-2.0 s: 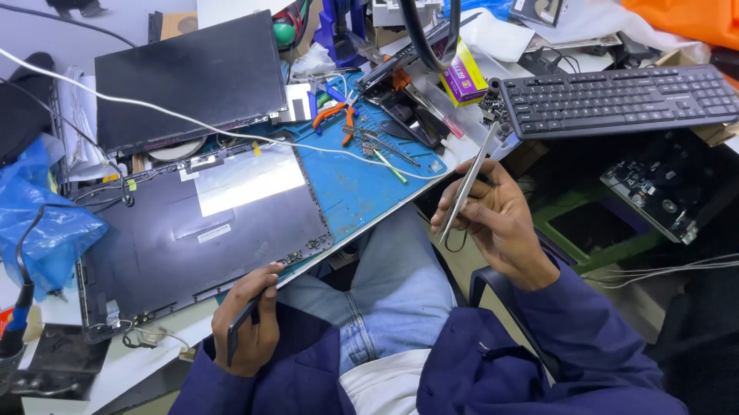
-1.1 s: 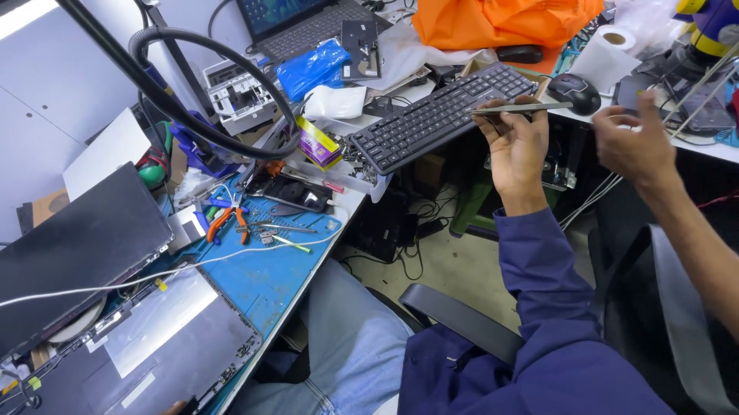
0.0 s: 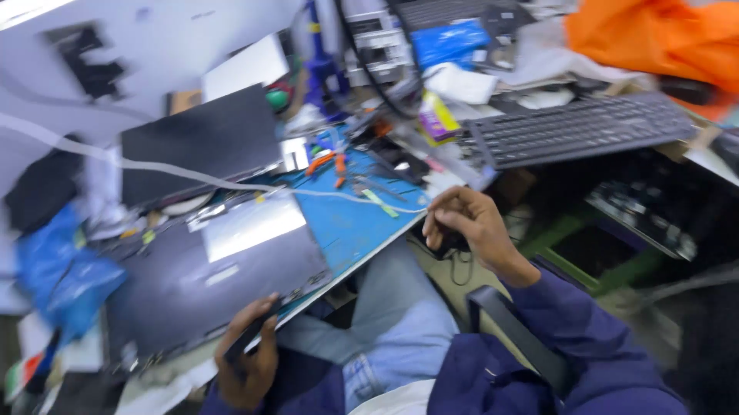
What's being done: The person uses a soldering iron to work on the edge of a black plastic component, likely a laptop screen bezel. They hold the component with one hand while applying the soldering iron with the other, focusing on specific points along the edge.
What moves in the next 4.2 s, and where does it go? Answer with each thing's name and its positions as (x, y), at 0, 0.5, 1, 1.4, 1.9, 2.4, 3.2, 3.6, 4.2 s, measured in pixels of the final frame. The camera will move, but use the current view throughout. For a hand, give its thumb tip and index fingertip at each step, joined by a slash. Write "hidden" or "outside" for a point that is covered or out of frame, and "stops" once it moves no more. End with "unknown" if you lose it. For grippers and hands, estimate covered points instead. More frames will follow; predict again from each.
black L-shaped plastic bezel piece: (248, 334) (243, 378) (231, 377) (229, 386) (178, 341) (235, 267) (241, 268) (243, 262) (249, 260)
blue soldering iron: (44, 362) (44, 362) (48, 346) (51, 282) (293, 191) (340, 208) (329, 217) (331, 214) (326, 219)
left hand: (271, 318)/(268, 307) (259, 364)/(246, 351) (224, 354)/(237, 357) (225, 364)/(234, 367) (205, 328)/(201, 306) (259, 260)/(257, 256) (276, 271)/(251, 263) (265, 264)/(262, 259) (270, 267)/(260, 247)
right hand: (434, 214)/(430, 212) (239, 290)/(229, 291) (54, 345)/(61, 332) (68, 279)/(77, 267) (305, 177)/(304, 186) (344, 207)/(341, 209) (334, 221)/(337, 221) (343, 212)/(343, 217) (333, 215)/(335, 221)

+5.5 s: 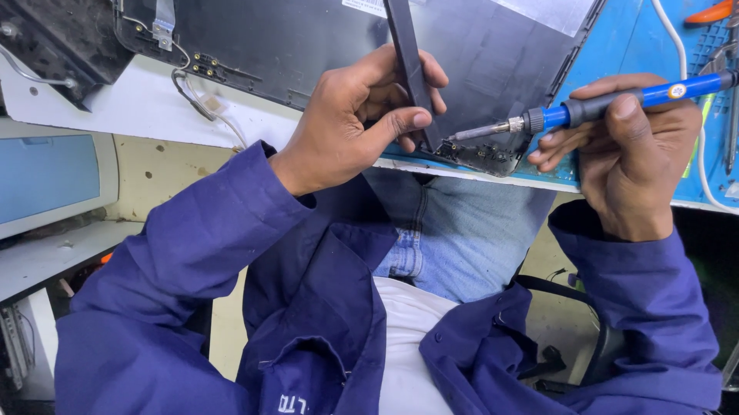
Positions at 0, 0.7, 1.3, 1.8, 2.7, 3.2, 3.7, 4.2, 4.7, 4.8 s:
blue soldering iron: (595, 108) (594, 109) (595, 110) (594, 111) (594, 111) (592, 113) (590, 113) (586, 115) stops
right hand: (614, 100)/(574, 98) (609, 101)/(571, 99) (605, 103)/(571, 100) (603, 105)/(571, 101) (606, 105)/(573, 101) (601, 108)/(569, 101) (602, 108)/(568, 101) (597, 110)/(567, 100) (591, 119)/(566, 107) (589, 119)/(568, 107)

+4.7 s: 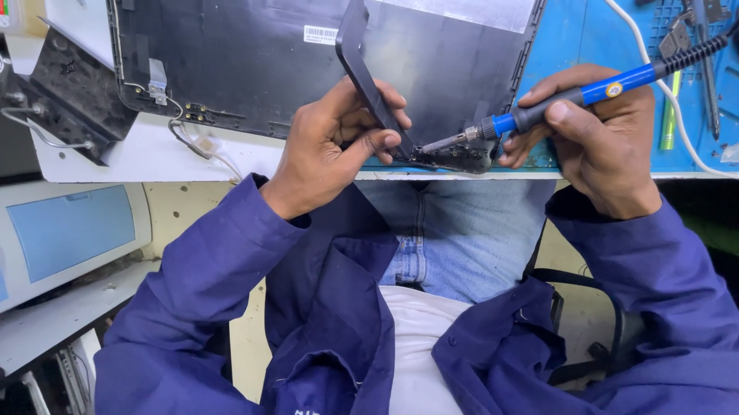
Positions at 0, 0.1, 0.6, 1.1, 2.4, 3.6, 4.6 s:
black L-shaped plastic bezel piece: (365, 81) (365, 81) (362, 82) (360, 81) (349, 75) (346, 74) (340, 73)
blue soldering iron: (543, 112) (543, 110) (550, 107) (543, 110) (548, 107) (548, 105) (559, 103)
left hand: (399, 134)/(398, 103) (399, 134)/(398, 103) (398, 133)/(397, 104) (397, 134)/(395, 103) (385, 120)/(381, 88) (381, 117)/(377, 85) (376, 118)/(371, 85)
right hand: (546, 108)/(525, 100) (544, 108)/(527, 100) (551, 102)/(535, 96) (544, 105)/(527, 99) (546, 101)/(529, 98) (546, 101)/(530, 95) (542, 95)/(557, 98)

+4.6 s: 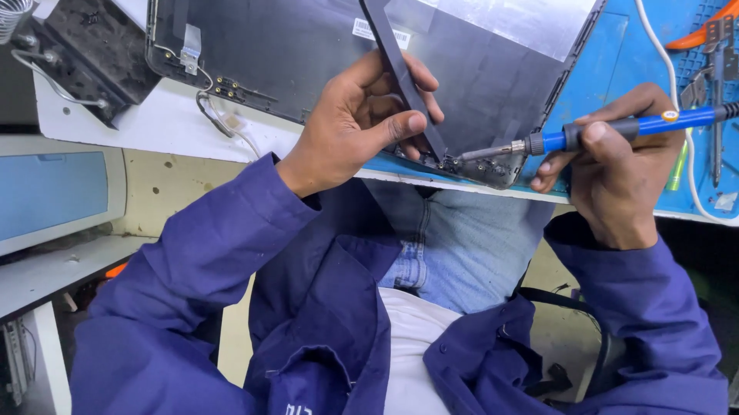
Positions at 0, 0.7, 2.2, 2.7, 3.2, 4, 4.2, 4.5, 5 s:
blue soldering iron: (595, 133) (583, 136) (583, 137) (581, 137) (582, 140) (585, 137) (586, 136) (584, 135) (577, 139)
right hand: (581, 122)/(591, 128) (577, 130)/(581, 126) (574, 132)/(580, 125) (570, 135)/(577, 126) (568, 136)/(575, 130) (573, 131)/(581, 125) (574, 128)/(584, 125) (573, 128)/(581, 123) (567, 138)/(576, 130)

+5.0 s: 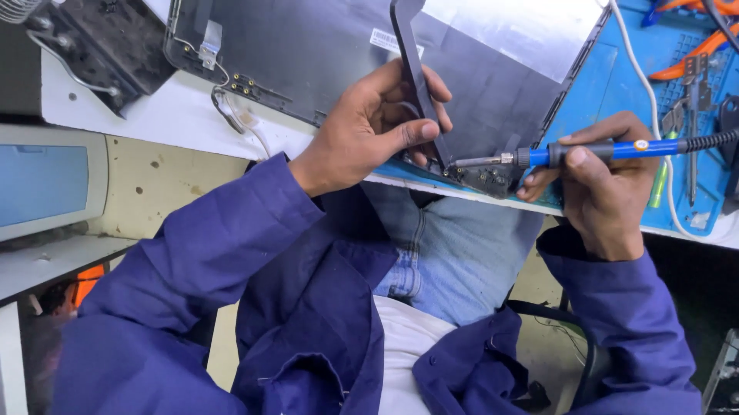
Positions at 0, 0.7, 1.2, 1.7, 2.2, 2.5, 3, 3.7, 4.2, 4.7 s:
blue soldering iron: (575, 153) (578, 152) (579, 151) (576, 156) (576, 157) (578, 155) (577, 154) (579, 152) (589, 157) (585, 166)
right hand: (567, 151)/(573, 146) (571, 146)/(577, 144) (572, 144)/(579, 143) (571, 154)/(575, 146) (573, 156)/(575, 147) (571, 151)/(576, 145) (569, 150)/(577, 144) (571, 149)/(574, 143) (569, 165)/(579, 152) (563, 173)/(567, 161)

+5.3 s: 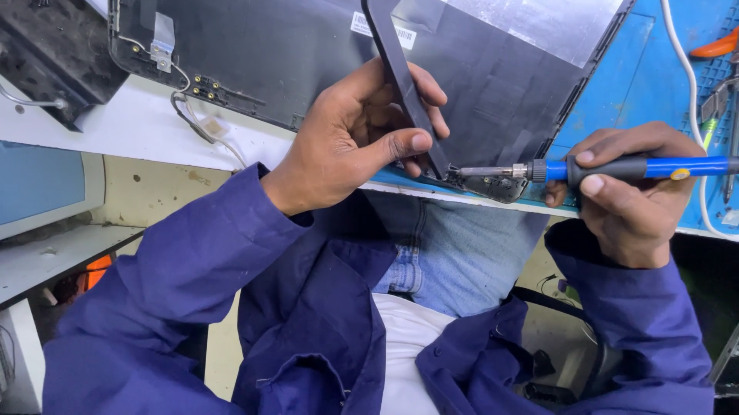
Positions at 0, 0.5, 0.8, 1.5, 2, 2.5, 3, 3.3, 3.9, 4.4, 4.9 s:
black L-shaped plastic bezel piece: (403, 81) (403, 81) (403, 80) (402, 80) (403, 81) (390, 79) (381, 100) stops
blue soldering iron: (602, 171) (603, 168) (602, 168) (604, 167) (599, 169) (635, 175) (561, 218) (518, 233) (518, 235) (515, 228) (516, 229)
left hand: (434, 138)/(434, 101) (434, 138)/(434, 104) (434, 138)/(435, 101) (432, 137)/(433, 102) (433, 137)/(434, 102) (420, 133)/(421, 98) (411, 137)/(404, 109) (408, 137)/(398, 112) stops
right hand: (577, 175)/(585, 159) (581, 171)/(589, 155) (581, 172)/(591, 156) (583, 172)/(594, 156) (575, 173)/(582, 157) (630, 179)/(626, 163) (533, 209)/(576, 199) (491, 220)/(529, 213) (490, 223)/(529, 215) (487, 212)/(524, 208) (490, 216)/(527, 212)

